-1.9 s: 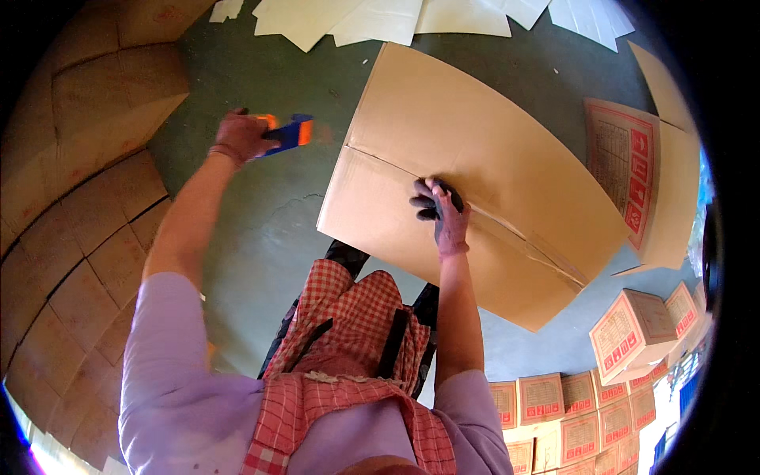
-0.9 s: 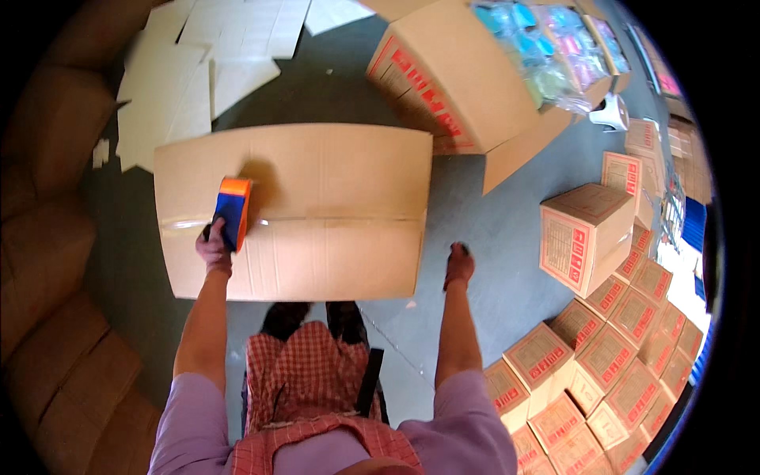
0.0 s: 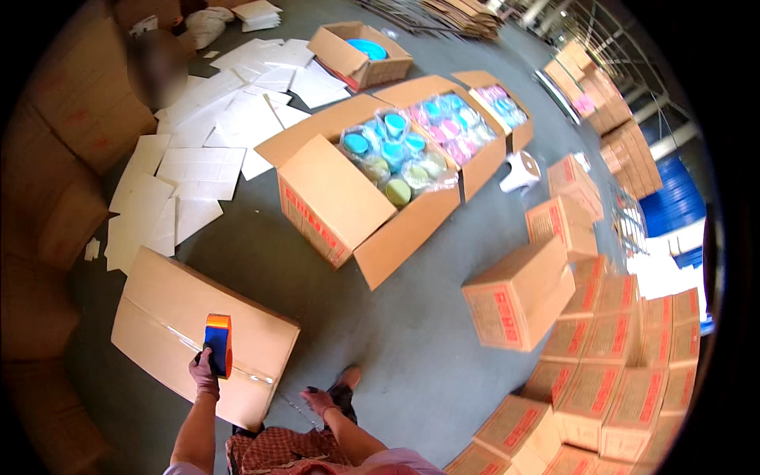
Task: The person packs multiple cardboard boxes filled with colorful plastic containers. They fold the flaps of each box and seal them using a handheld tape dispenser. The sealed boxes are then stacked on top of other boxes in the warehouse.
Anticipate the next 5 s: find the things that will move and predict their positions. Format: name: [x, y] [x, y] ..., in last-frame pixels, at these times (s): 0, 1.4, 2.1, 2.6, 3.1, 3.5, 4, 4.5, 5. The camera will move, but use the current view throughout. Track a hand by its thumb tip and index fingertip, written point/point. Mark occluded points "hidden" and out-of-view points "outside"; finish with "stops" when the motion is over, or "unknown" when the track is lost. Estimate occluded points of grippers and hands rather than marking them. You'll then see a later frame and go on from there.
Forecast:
blue and orange tape dispenser: [217, 346] [338, 217] [339, 214] [299, 217] [287, 234] [278, 236] [282, 236] [271, 191] [279, 244]
large cardboard box of containers: [362, 184] [362, 184] [385, 192] [368, 209] [362, 236] [349, 250] [345, 249] [354, 229] [357, 230]
left hand: [202, 351]/[203, 352] [341, 226]/[338, 225] [350, 228]/[344, 226] [305, 234]/[300, 231] [294, 247]/[288, 246] [286, 249]/[280, 248] [289, 248]/[284, 246] [283, 211]/[275, 206] [289, 259]/[282, 259]
right hand: [297, 395]/[302, 398] [432, 260]/[431, 264] [458, 227]/[454, 228] [424, 275]/[419, 278] [472, 251]/[462, 253] [474, 291]/[459, 281] [459, 323]/[454, 327] [432, 232]/[427, 233] [445, 169]/[436, 174]

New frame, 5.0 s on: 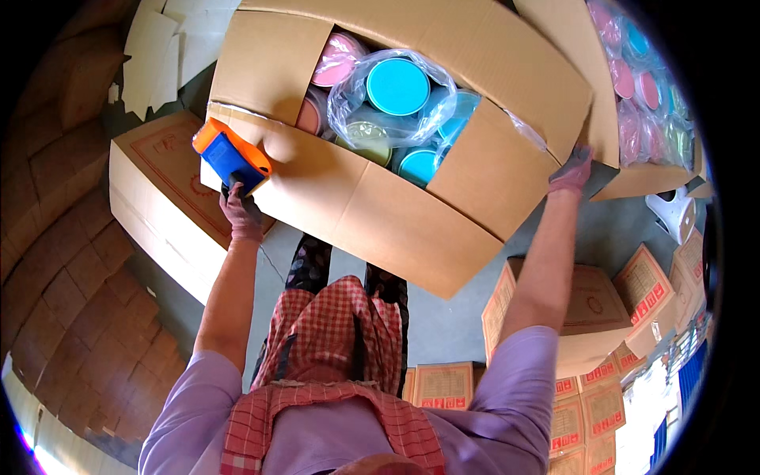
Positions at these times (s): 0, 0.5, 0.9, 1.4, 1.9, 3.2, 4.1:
blue and orange tape dispenser: [232, 158] [237, 156] [392, 178] [388, 175] [480, 228] [178, 113] [283, 141]
large cardboard box of containers: [386, 137] [378, 161] [386, 157] [386, 157] [386, 157] [386, 157] [345, 153]
left hand: [237, 186]/[234, 179] [223, 175]/[229, 171] [373, 179]/[365, 158] [369, 180]/[361, 153] [476, 234]/[461, 209] [172, 122]/[157, 121] [261, 149]/[268, 150]
right hand: [594, 149]/[574, 136] [474, 214]/[508, 196] [479, 211]/[501, 196] [436, 170]/[427, 175] [515, 243]/[510, 239] [329, 155]/[326, 153] [426, 183]/[421, 189]

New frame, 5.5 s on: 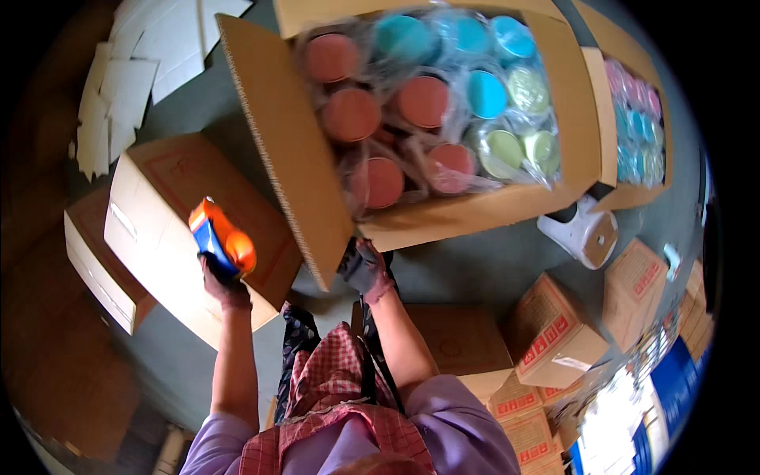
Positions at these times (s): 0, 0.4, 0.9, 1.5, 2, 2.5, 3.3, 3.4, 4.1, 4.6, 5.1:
blue and orange tape dispenser: [221, 240] [366, 106] [349, 122] [382, 93] [408, 72] [466, 107] [567, 105] [572, 107] [240, 193] [327, 156] [294, 130]
large cardboard box of containers: [422, 125] [470, 117] [482, 87] [459, 82] [479, 115] stops
left hand: [206, 255]/[213, 245] [342, 113]/[343, 125] [314, 110]/[314, 122] [263, 21]/[285, 26] [387, 76]/[393, 88] [461, 118]/[438, 109] [564, 107]/[550, 90] [569, 110]/[555, 93] [226, 211]/[215, 197] [324, 166]/[307, 168] [281, 136]/[287, 139]
right hand: [369, 239]/[354, 234] [464, 242]/[451, 235] [509, 221]/[491, 207] [491, 132]/[488, 137] [470, 131]/[464, 138] [502, 94]/[492, 94] [585, 112]/[582, 116] [578, 122]/[571, 122] [580, 121]/[580, 113] [458, 95]/[450, 100] [434, 82]/[431, 85]

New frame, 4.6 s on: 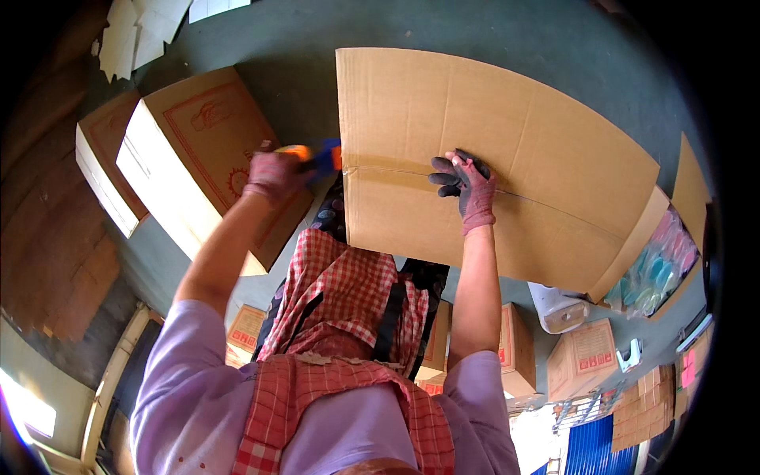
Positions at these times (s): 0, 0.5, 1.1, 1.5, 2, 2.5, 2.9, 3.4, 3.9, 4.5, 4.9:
blue and orange tape dispenser: [311, 160] [273, 151] [379, 127] [381, 150] [477, 253] [551, 292] [624, 259] [625, 268] [618, 252] [629, 128] [663, 123]
large cardboard box of containers: [487, 178] [487, 178] [480, 135] [444, 171] [432, 182] stops
large cardboard box of containers: [655, 259] [655, 259] [655, 259] [655, 259] [635, 272] [652, 306] [660, 293] [671, 291] [649, 264] [669, 248] [671, 252]
left hand: [304, 173]/[291, 166] [258, 159]/[266, 158] [355, 126]/[359, 121] [357, 152]/[355, 139] [457, 268]/[461, 253] [540, 314]/[550, 294] [622, 257]/[619, 254] [628, 272]/[614, 263] [618, 263]/[609, 256] [641, 128]/[627, 115] [661, 122]/[663, 132]
right hand: [456, 156]/[449, 153] [436, 134]/[433, 133] [587, 241]/[588, 243] [490, 285]/[486, 282] [559, 249]/[554, 241] [603, 298]/[598, 296] [596, 288]/[590, 287] [590, 304]/[585, 297] [589, 312]/[589, 301] [652, 274]/[647, 275] [651, 278]/[647, 280]

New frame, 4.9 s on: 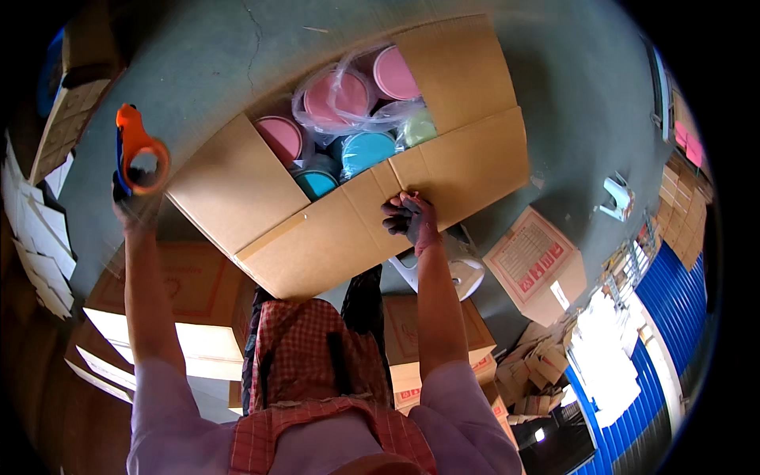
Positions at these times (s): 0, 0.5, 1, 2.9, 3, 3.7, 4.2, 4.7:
blue and orange tape dispenser: [139, 152] [333, 180] [339, 190] [218, 302] [223, 284] [218, 329] [229, 267] [248, 260]
large cardboard box of containers: [350, 154] [370, 148] [379, 163] stops
left hand: [123, 180]/[134, 173] [306, 198]/[306, 196] [324, 220]/[308, 201] [216, 320]/[205, 317] [226, 300]/[215, 298] [218, 343]/[204, 341] [236, 281]/[227, 282] [247, 260]/[243, 271]
right hand: [407, 194]/[401, 204] [402, 193]/[397, 201] [373, 149]/[360, 158] [378, 184]/[370, 174] [338, 215]/[330, 210] [318, 257]/[313, 260] [299, 237]/[302, 241] [282, 231]/[286, 233]

